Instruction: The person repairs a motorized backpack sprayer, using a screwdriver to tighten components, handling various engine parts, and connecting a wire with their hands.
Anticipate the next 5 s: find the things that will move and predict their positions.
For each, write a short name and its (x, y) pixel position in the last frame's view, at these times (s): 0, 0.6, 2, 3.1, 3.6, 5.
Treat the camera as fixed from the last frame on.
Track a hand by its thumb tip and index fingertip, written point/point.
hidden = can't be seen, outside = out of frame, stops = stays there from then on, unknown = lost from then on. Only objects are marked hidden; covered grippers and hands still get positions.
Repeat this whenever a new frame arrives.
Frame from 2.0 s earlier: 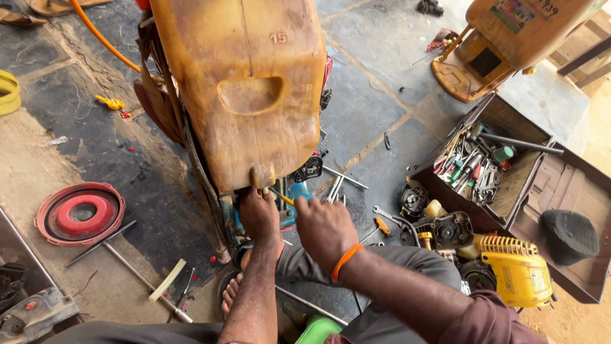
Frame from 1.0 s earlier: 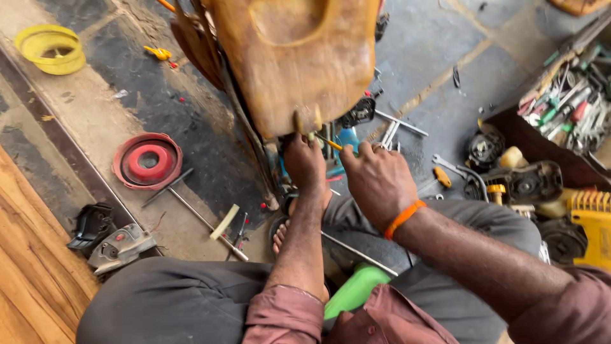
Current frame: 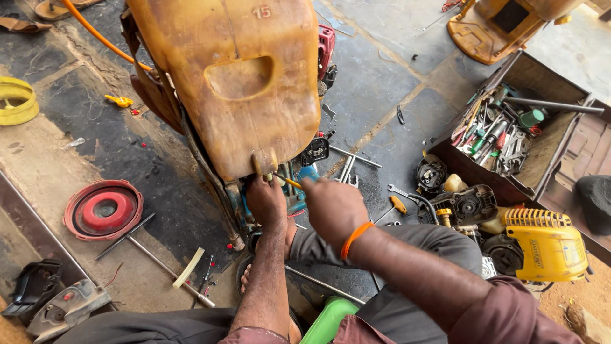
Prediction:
screwdriver with green handle and yellow shaft: (297, 185) (302, 185) (318, 202) (312, 188) (325, 177) (325, 179)
left hand: (273, 174)/(266, 171) (270, 173)/(263, 177) (260, 170)/(256, 173) (275, 166)/(273, 167) (284, 157)/(280, 164) (275, 157)/(269, 161)
right hand: (306, 201)/(309, 191) (320, 204)/(315, 191) (324, 218)/(324, 206) (314, 182)/(314, 193) (330, 179)/(335, 182) (329, 179)/(333, 186)

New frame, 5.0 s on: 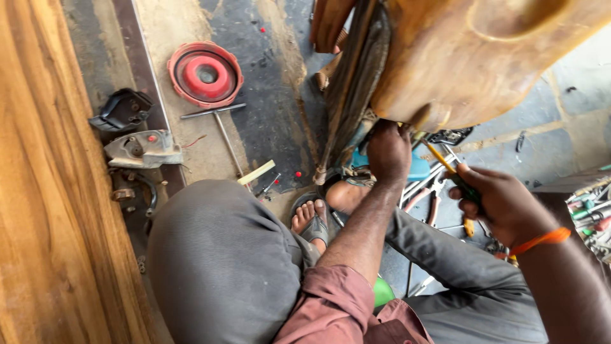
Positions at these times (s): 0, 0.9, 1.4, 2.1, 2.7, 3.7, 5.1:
screwdriver with green handle and yellow shaft: (449, 168) (439, 168) (444, 170) (433, 166) (431, 165) (437, 177) (416, 159)
left hand: (408, 118)/(398, 118) (401, 122)/(394, 117) (406, 122)/(395, 112) (400, 127)/(391, 118) (401, 127)/(393, 124) (384, 126)/(377, 125) (377, 121)/(367, 124)
right hand: (457, 171)/(451, 179) (440, 174)/(437, 175) (445, 175)/(443, 177) (441, 169)/(440, 176) (436, 180)/(442, 179) (436, 191)/(440, 183) (419, 175)/(418, 166)

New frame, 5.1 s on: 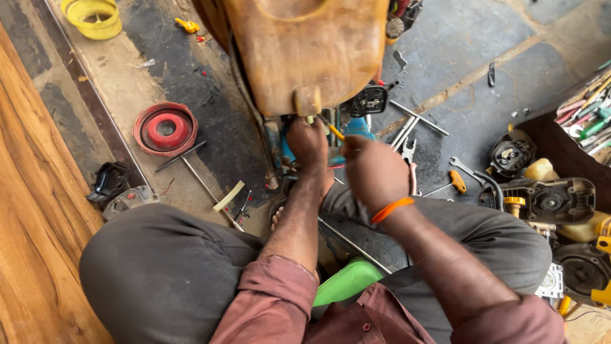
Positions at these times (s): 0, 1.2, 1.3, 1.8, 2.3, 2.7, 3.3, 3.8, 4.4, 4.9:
screwdriver with green handle and yellow shaft: (341, 137) (351, 139) (345, 132) (346, 145) (341, 137) (348, 123) (358, 84) (366, 75) (383, 67) (369, 67)
left hand: (316, 113)/(310, 118) (330, 118)/(316, 105) (330, 117)/(318, 107) (338, 113)/(313, 92) (348, 110)/(323, 96) (357, 101)/(336, 103) (357, 60)/(336, 69) (355, 54)/(334, 66) (340, 55)/(328, 56) (332, 59)/(322, 58)
right hand: (348, 151)/(347, 142) (352, 153)/(361, 148) (357, 160)/(361, 139) (347, 142)/(345, 151) (348, 159)/(355, 146) (353, 139)/(364, 134) (368, 99)/(376, 83) (390, 92)/(374, 69) (382, 76)/(402, 67) (371, 79)/(383, 65)

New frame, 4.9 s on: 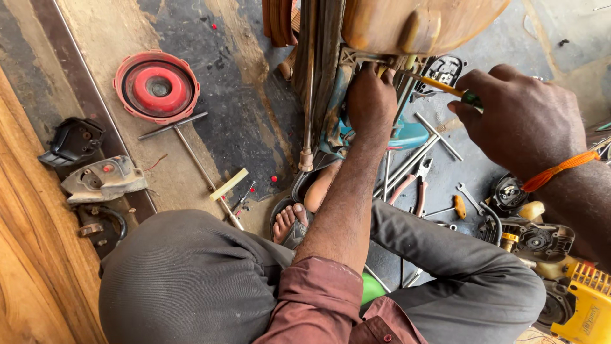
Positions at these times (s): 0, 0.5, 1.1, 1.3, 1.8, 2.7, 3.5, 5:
screwdriver with green handle and yellow shaft: (453, 91) (446, 85) (436, 93) (440, 96) (434, 87) hidden (419, 185) (435, 182)
left hand: (395, 61)/(379, 55) (394, 62)/(383, 61) (394, 61)/(386, 63) (395, 62)/(387, 66) (398, 57)/(386, 51) (383, 65)/(374, 73) (354, 69)/(353, 72) (334, 176)/(329, 167)
right hand: (453, 107)/(467, 93) (467, 109)/(467, 88) (445, 104)/(448, 106) (452, 99)/(442, 114) (456, 114)/(462, 97) (520, 234)/(504, 221) (418, 182)/(426, 184) (363, 144)/(362, 135)

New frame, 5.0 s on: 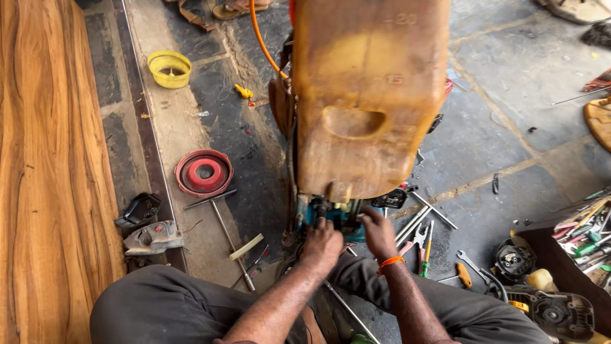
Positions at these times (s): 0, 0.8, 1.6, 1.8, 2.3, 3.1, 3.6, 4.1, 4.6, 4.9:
thin red and black wires: hidden (336, 226) (347, 211) (349, 212) (343, 217) (344, 230) (347, 234) (348, 236) (353, 233) (355, 230)
left hand: (338, 246)/(333, 239) (333, 212)/(332, 212) (348, 205)/(343, 207) (351, 204)/(345, 205) (350, 212)/(345, 213) (337, 232)/(336, 233) (336, 235)/(341, 233) (339, 236)/(339, 235) (344, 241)/(349, 240) (349, 239)/(348, 236)
right hand: (362, 218)/(362, 211) (357, 220)/(348, 212) (367, 217)/(366, 209) (375, 257)/(382, 251) (376, 231)/(366, 229) (357, 229)/(349, 229) (365, 230)/(356, 231) (367, 229)/(359, 232) (369, 227)/(364, 232) (370, 228)/(365, 233)

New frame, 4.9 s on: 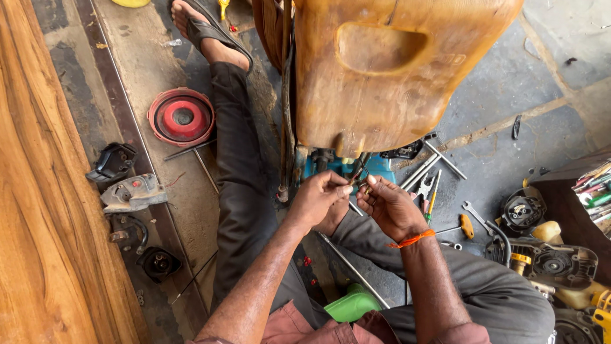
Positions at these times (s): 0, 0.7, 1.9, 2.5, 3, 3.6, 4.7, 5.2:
backpack sprayer with amber tank and blue base: (377, 73) (377, 73) (377, 73) (377, 73) (374, 73) (370, 75) (401, 60) (399, 62)
right hand: (374, 178)/(369, 183) (372, 179)/(367, 184) (359, 180)/(358, 187) (363, 176)/(364, 192) (355, 180)/(357, 195) (357, 180)/(353, 194) (354, 175)/(355, 178) (378, 171)/(373, 173)

